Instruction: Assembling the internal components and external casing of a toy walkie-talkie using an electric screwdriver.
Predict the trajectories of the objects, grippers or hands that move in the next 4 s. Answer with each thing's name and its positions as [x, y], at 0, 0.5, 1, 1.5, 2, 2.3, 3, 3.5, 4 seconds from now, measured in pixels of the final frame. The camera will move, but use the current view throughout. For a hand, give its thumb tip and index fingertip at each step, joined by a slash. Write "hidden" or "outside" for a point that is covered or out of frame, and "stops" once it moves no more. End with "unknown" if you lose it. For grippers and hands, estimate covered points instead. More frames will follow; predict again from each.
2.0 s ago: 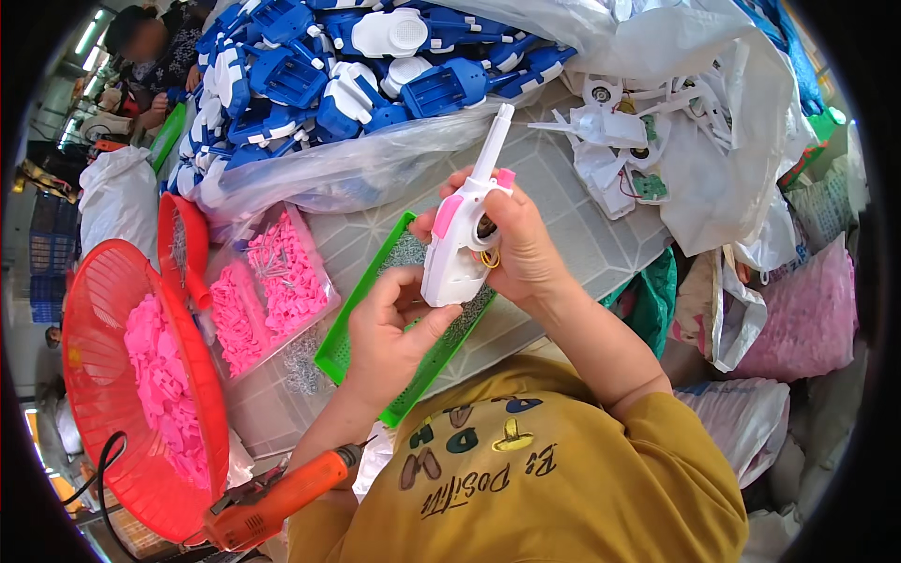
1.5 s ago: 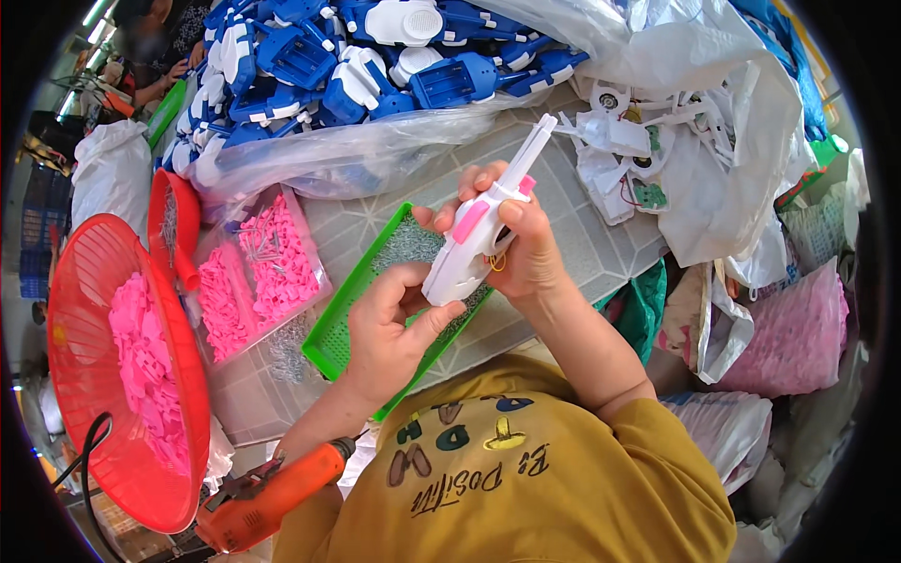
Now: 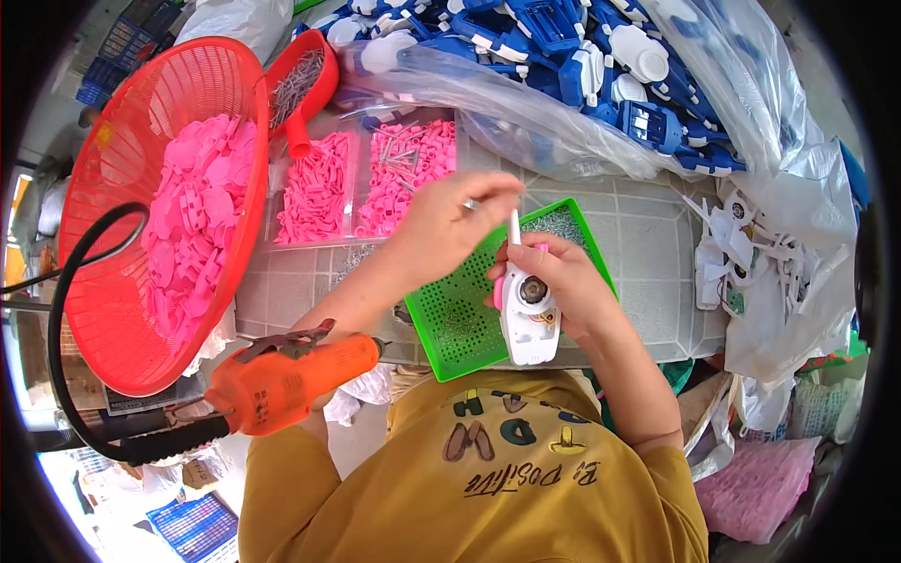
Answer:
white and pink toy walkie-talkie: [529, 307] [520, 305] [515, 306] [516, 313] [521, 317] [522, 319] [531, 320] [530, 311] [538, 278]
small pink antenna cap: hidden hidden [484, 183] [494, 206] [496, 205] [495, 217] [504, 214] [500, 184] [544, 155]
left hand: [503, 201]/[511, 189] [423, 149]/[428, 148] [475, 185]/[486, 169] [490, 197]/[496, 193] [484, 194]/[499, 192] [487, 208]/[496, 204] [497, 212]/[509, 204] [477, 188]/[489, 156] [226, 185]/[209, 182]
right hand: [513, 247]/[501, 256] [507, 244]/[495, 256] [497, 251]/[483, 244] [495, 259]/[485, 254] [498, 263]/[488, 254] [496, 271]/[489, 260] [506, 269]/[494, 255] [526, 258]/[495, 255] [561, 217]/[520, 211]

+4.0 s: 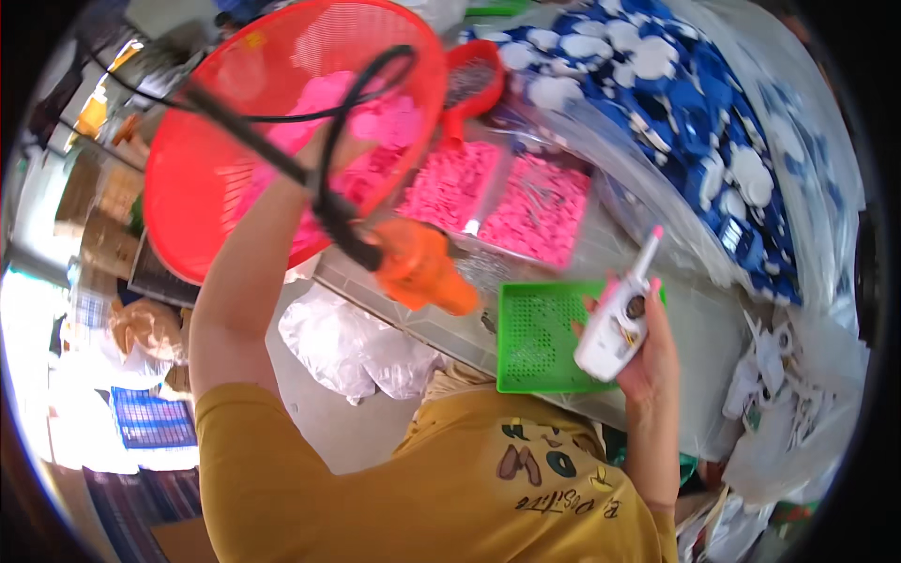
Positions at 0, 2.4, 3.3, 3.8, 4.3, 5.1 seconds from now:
white and pink toy walkie-talkie: [617, 329] [681, 299] [659, 298] [641, 304] [593, 329] [583, 330]
orange electric screwdriver: [420, 267] [420, 267] [420, 267] [420, 267] [375, 271] [420, 268]
small pink antenna cap: [657, 232] [758, 284] [633, 218] [636, 226] [631, 248] [616, 249]
pink plastic faceplate: hidden [673, 285] [670, 296] [657, 308] hidden hidden
left hand: [366, 138]/[348, 128] [652, 324]/[682, 271] [625, 296]/[651, 256] [597, 261]/[610, 213] [468, 316]/[470, 237] [512, 303]/[517, 273]
right hand: [653, 287]/[622, 270] [682, 321]/[692, 266] [643, 317]/[681, 276] [616, 318]/[649, 286] [605, 310]/[597, 301] [581, 312]/[586, 294]

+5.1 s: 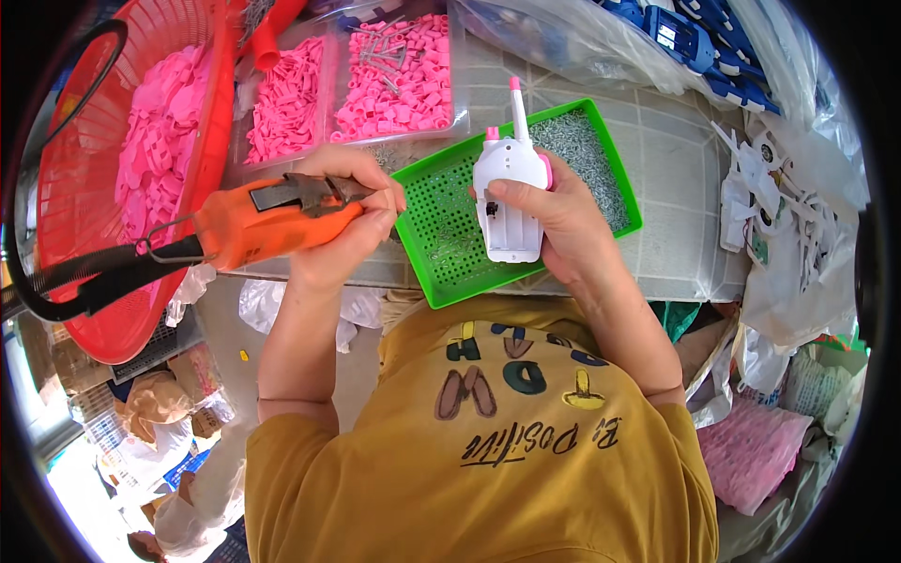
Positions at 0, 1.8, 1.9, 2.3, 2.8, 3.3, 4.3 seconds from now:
orange electric screwdriver: [282, 220] [284, 217] [282, 218] [271, 224] [260, 278] [337, 272] [267, 226]
small pink antenna cap: [514, 83] [529, 72] [529, 73] [530, 74] [536, 77] [535, 78] [554, 72]
left hand: [385, 213]/[370, 174] [397, 204]/[380, 155] [391, 205]/[377, 160] [364, 204]/[349, 161] [374, 239]/[333, 191] [459, 254]/[459, 190] [376, 204]/[364, 153]
right hand: [497, 180]/[499, 153] [503, 168]/[499, 146] [504, 167]/[499, 144] [509, 164]/[501, 140] [511, 160]/[501, 139] [512, 159]/[503, 138] [527, 156]/[516, 133]

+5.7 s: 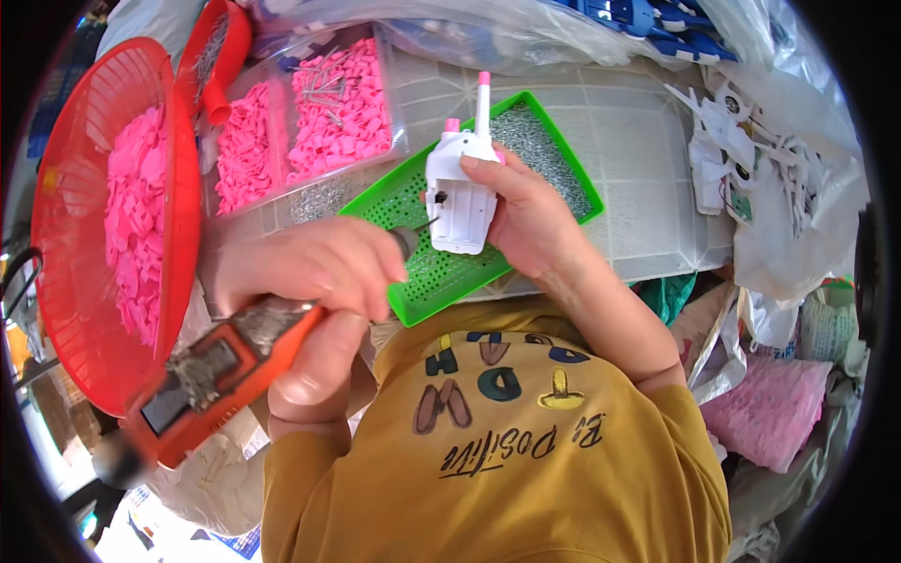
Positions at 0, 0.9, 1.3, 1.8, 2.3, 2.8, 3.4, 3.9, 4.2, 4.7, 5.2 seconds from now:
white and pink toy walkie-talkie: [462, 191] [463, 187] [463, 181] [542, 139] [613, 145] [617, 139] [664, 350] [626, 305] [642, 307] [701, 318] hidden
orange electric screwdriver: [225, 373] [292, 318] [304, 294] [270, 300] [329, 365] stops
small pink antenna cap: [484, 77] [481, 73] [483, 72] [571, 5] [611, 18] [633, 14] [648, 294] hidden hidden hidden hidden
left hand: [366, 322]/[313, 288] [447, 268]/[423, 238] [466, 254]/[451, 225] [267, 392]/[337, 223] [197, 249]/[439, 346] [330, 225]/[499, 290] [474, 261]/[487, 226] [475, 302]/[488, 244] [515, 251]/[530, 223] [544, 247]/[551, 228] [605, 253]/[605, 164]
right hand: [468, 159]/[450, 141] [467, 160]/[450, 139] [467, 160]/[449, 137] [589, 110]/[523, 77] [640, 139]/[594, 81] [685, 131]/[605, 84] [670, 341]/[655, 324] [641, 289]/[639, 286] [662, 343]/[645, 327] [718, 153]/[724, 122] [718, 161]/[753, 137]

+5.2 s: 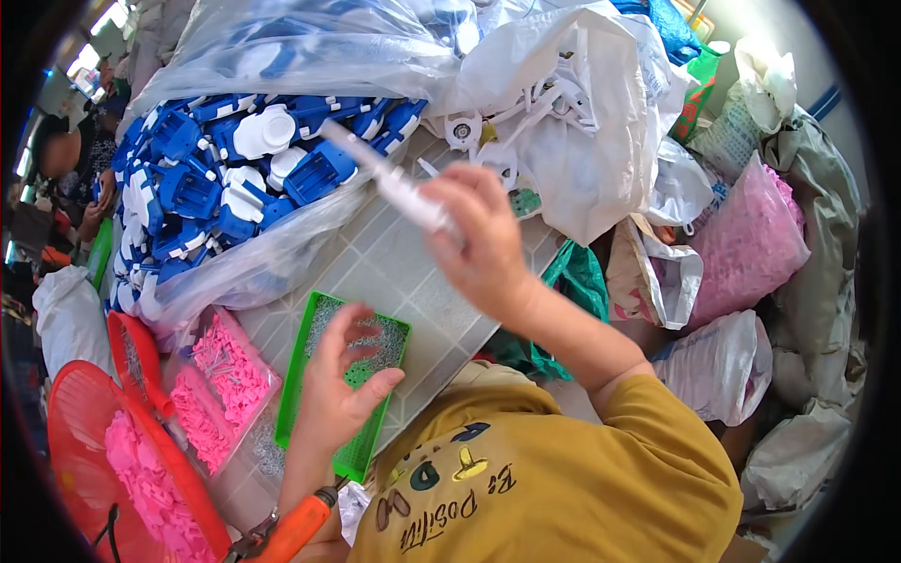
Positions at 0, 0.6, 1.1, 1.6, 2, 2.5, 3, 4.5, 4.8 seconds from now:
white walkie-talkie back shell: [420, 205] [345, 310] [334, 316] [378, 236] [463, 190] [478, 175] [459, 244] [418, 314] [417, 317]
white front shell with speaker: hidden [435, 268] [427, 276] [427, 276] [427, 276] [427, 276] [415, 303] [402, 361] [403, 363]
small circuit board: hidden hidden [381, 281] [413, 256] [430, 242] [445, 238] [424, 260] [407, 299] [405, 298]
left hand: [400, 368]/[365, 312] [329, 307]/[348, 272] [305, 333]/[358, 271] [350, 226]/[369, 216] [416, 251]/[403, 235] [427, 248]/[427, 233] [406, 282]/[407, 267] [388, 318]/[380, 304] [384, 320]/[381, 305]
right hand: [434, 226]/[428, 189] [465, 284]/[440, 251] [424, 267]/[379, 239] [401, 215]/[379, 198] [487, 166]/[463, 152] [475, 179]/[481, 140] [473, 215]/[448, 209] [428, 284]/[398, 270] [426, 283]/[393, 273]

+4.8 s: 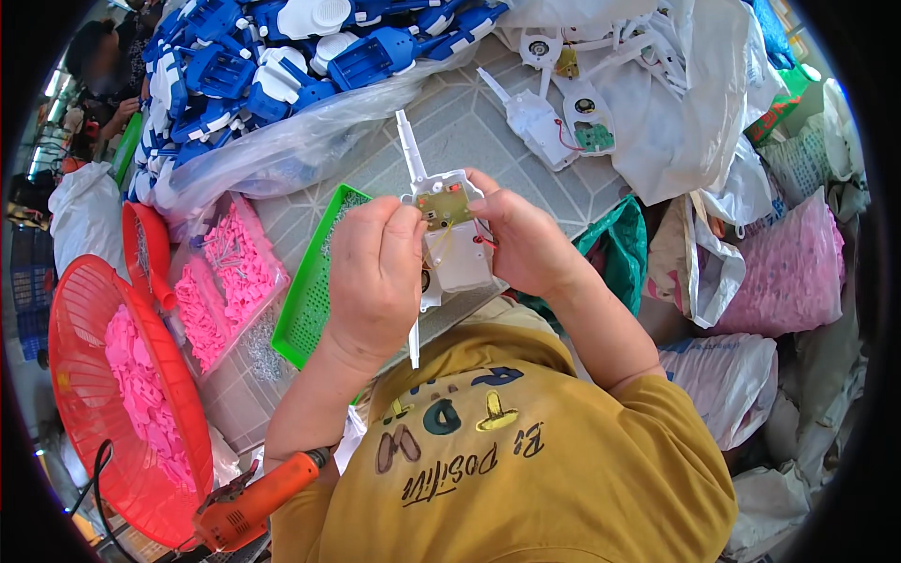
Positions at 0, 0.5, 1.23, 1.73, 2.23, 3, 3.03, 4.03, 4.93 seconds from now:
orange electric screwdriver: [256, 501] [256, 501] [256, 501] [256, 501] [226, 489] [213, 444] [219, 446] [256, 446] [241, 484]
white walkie-talkie back shell: [453, 234] [456, 232] [440, 256] [424, 283] [399, 250] [362, 286] [359, 290] stops
white front shell with speaker: [427, 284] [426, 281] hidden hidden [370, 227] [337, 251] [334, 253] stops
small circuit board: [443, 208] [446, 207] [441, 225] [432, 254] [411, 223] [372, 260] [368, 264] [363, 268] [361, 269]
left hand: [414, 230]/[415, 211] [420, 227]/[419, 209] [406, 243]/[416, 217] [397, 261]/[404, 247] [218, 516]/[189, 474] [259, 426]/[229, 379] [269, 418]/[236, 380] [308, 404]/[282, 392] [301, 432]/[261, 420]
right hand: [473, 195]/[435, 179] [466, 200]/[438, 182] [459, 196]/[411, 202] [436, 238]/[405, 225] [423, 223]/[403, 199] [379, 258]/[359, 237] [374, 261]/[356, 240] [369, 266]/[350, 245] [366, 266]/[350, 247]

